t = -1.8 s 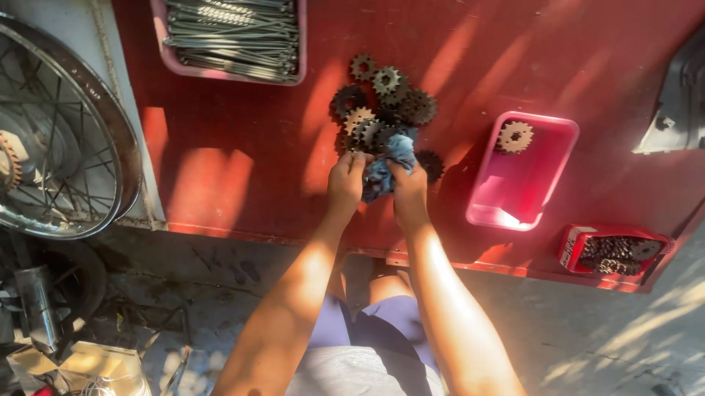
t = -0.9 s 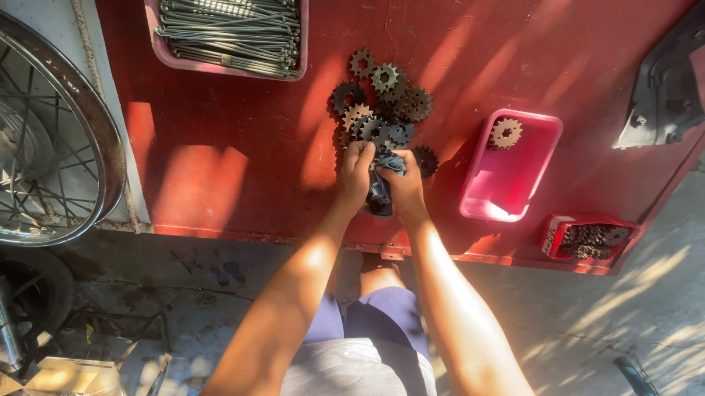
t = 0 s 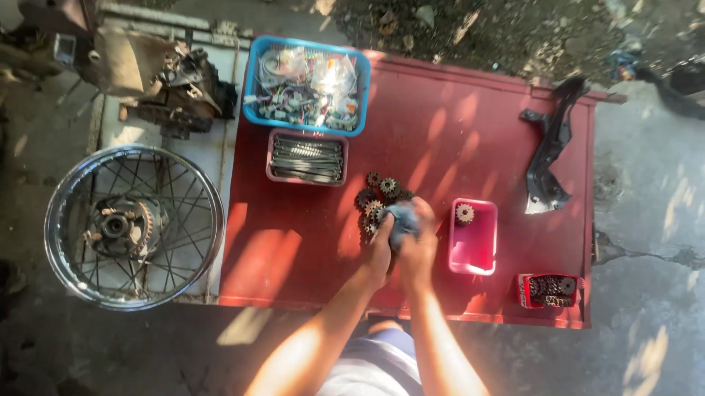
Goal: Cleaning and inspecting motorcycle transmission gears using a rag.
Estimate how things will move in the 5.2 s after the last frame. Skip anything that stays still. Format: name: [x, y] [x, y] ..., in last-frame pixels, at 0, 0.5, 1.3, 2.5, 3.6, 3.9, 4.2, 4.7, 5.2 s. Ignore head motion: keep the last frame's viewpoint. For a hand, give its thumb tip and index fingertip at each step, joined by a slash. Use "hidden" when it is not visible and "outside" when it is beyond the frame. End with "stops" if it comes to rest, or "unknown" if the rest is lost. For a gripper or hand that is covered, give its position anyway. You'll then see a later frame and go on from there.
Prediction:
blue-grey rag: [402, 222] [395, 214] [401, 200] [395, 210] [412, 200] [416, 199] [410, 198] [411, 199] [408, 204]
left hand: [387, 215]/[402, 212] [381, 208]/[392, 197] [389, 177]/[410, 170] [376, 171]/[395, 159] [395, 169]/[407, 154] [385, 169]/[409, 154] [385, 168]/[411, 173] [384, 168]/[407, 166] [397, 170]/[415, 155]
right hand: [413, 227]/[423, 198] [389, 225]/[390, 206] [389, 202]/[394, 188] [380, 212]/[381, 209] [383, 202]/[383, 199] [401, 192]/[402, 190] [404, 197]/[405, 189] [390, 199]/[391, 193] [391, 198]/[393, 190]

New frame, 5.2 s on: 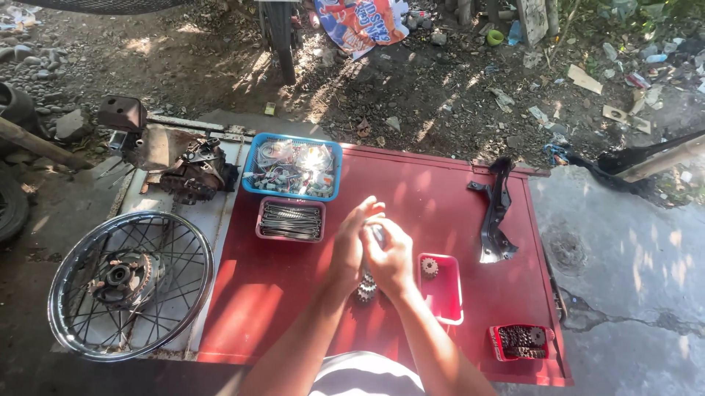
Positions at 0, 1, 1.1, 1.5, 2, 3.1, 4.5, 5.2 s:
blue-grey rag: [376, 234] [359, 243] [371, 232] [361, 243] [375, 232] [380, 238] [395, 218] [374, 228]
left hand: [365, 210]/[378, 201] [339, 205]/[360, 200] [342, 206]/[361, 201] [340, 206]/[359, 200] [355, 208]/[369, 201] [337, 201]/[359, 198] [380, 207]/[396, 201] [365, 202]/[378, 200]
right hand: [363, 230]/[363, 225] [347, 239]/[349, 232] [357, 228]/[357, 225] [350, 232]/[352, 228] [359, 230]/[360, 224] [371, 233]/[370, 229] [386, 230]/[390, 218] [370, 244]/[363, 233]

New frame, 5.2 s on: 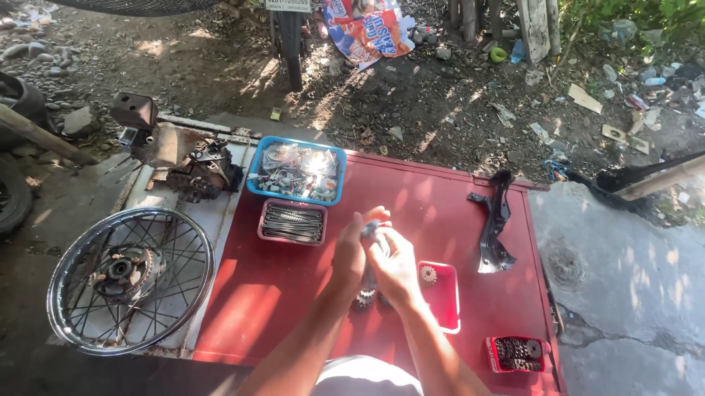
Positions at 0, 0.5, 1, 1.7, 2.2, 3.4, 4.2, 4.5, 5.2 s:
blue-grey rag: [376, 233] [372, 226] [373, 227] [370, 230] [362, 241] [370, 248] [362, 243] [373, 237] [356, 254]
left hand: [368, 207]/[381, 206] [356, 211]/[380, 209] [352, 210]/[375, 214] [349, 213]/[371, 208] [343, 211]/[366, 204] [344, 202]/[372, 215] [352, 208]/[374, 207] [358, 208]/[384, 208] [341, 204]/[370, 200]
right hand: [371, 248]/[365, 237] [370, 240]/[369, 221] [369, 239]/[369, 224] [359, 254]/[353, 239] [357, 250]/[352, 239] [362, 253]/[359, 234] [357, 245]/[353, 231] [367, 238]/[368, 226] [354, 255]/[352, 240]

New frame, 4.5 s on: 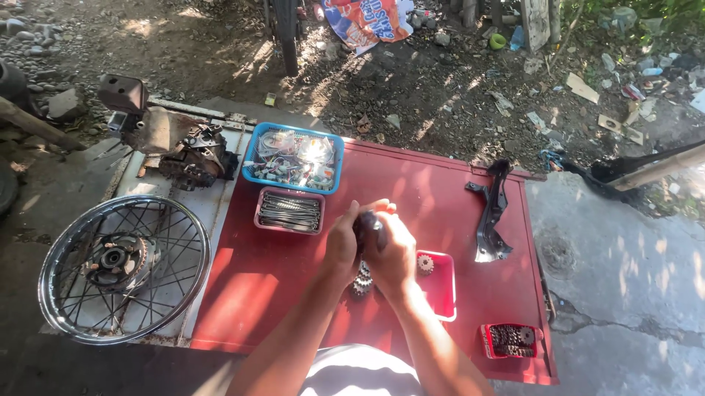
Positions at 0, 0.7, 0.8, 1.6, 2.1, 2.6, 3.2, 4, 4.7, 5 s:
blue-grey rag: [372, 229] [355, 246] [367, 229] [370, 239] [390, 239] [373, 247] [377, 254] [355, 258] [307, 266] [309, 258]
dark metal gear: [360, 225] [346, 222] [347, 224] [356, 223] [368, 230] [360, 234] [360, 241] [340, 243] hidden hidden
left hand: [357, 199]/[383, 199] [339, 195]/[368, 191] [340, 198]/[368, 193] [338, 197]/[374, 199] [368, 217]/[372, 215] [355, 207]/[358, 231] [359, 213]/[361, 233] [336, 210]/[343, 235] [304, 216]/[304, 239] [302, 216]/[313, 229]
right hand: [366, 229]/[368, 217] [353, 247]/[351, 232] [361, 240]/[358, 225] [360, 239]/[363, 241] [377, 239]/[381, 240] [359, 255]/[370, 230] [357, 257]/[364, 244] [343, 263]/[348, 256] [297, 267]/[298, 265] [306, 259]/[305, 258]

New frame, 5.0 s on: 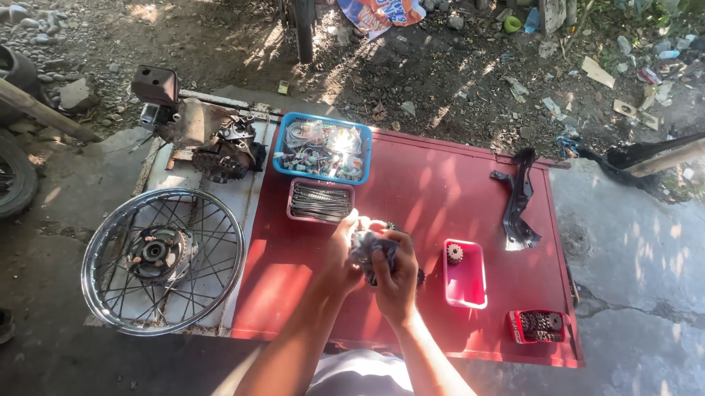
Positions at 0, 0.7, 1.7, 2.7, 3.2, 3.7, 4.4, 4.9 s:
blue-grey rag: [372, 250] [405, 222] [453, 221] [448, 221] [436, 229] [452, 229] [449, 232] [470, 224]
left hand: [352, 209]/[364, 221] [391, 201]/[410, 200] [461, 187]/[473, 195] [452, 211]/[464, 199] [423, 192]/[443, 195] [436, 184]/[450, 191] [435, 210]/[441, 210] [413, 222]/[419, 209]
right hand: [370, 252]/[367, 251] [393, 224]/[394, 215] [453, 234]/[448, 219] [450, 233]/[440, 218] [440, 239]/[434, 226] [460, 217]/[452, 214] [438, 238]/[442, 233] [459, 223]/[462, 222]

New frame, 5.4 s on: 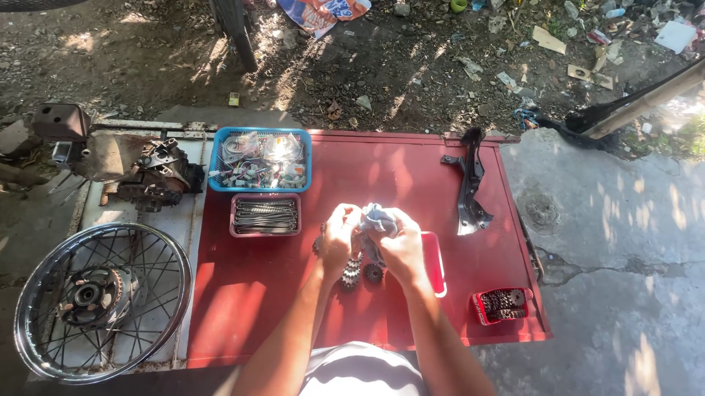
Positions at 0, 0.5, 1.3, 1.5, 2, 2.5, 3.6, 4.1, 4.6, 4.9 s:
blue-grey rag: [376, 223] [381, 223] [382, 224] [377, 230] [379, 228] [378, 227] [354, 233] [362, 235] [354, 238] [343, 244]
dark metal gear: [362, 230] [358, 234] [361, 235] [355, 236] [351, 230] [354, 231] hidden [343, 241] [332, 245] [327, 247]
left hand: [354, 217]/[362, 216] [349, 208]/[364, 207] [355, 206]/[368, 205] [350, 197]/[361, 202] [333, 194]/[352, 209] [334, 203]/[364, 214] [339, 207]/[354, 225] [333, 210]/[352, 223] [316, 209]/[343, 222] [315, 211]/[340, 225]
right hand: [369, 230]/[369, 221] [371, 229]/[372, 220] [376, 232]/[377, 222] [371, 236]/[373, 225] [375, 223]/[374, 218] [376, 222]/[375, 217] [355, 241]/[357, 219] [350, 240]/[356, 225] [345, 244]/[345, 229] [347, 245]/[344, 230]

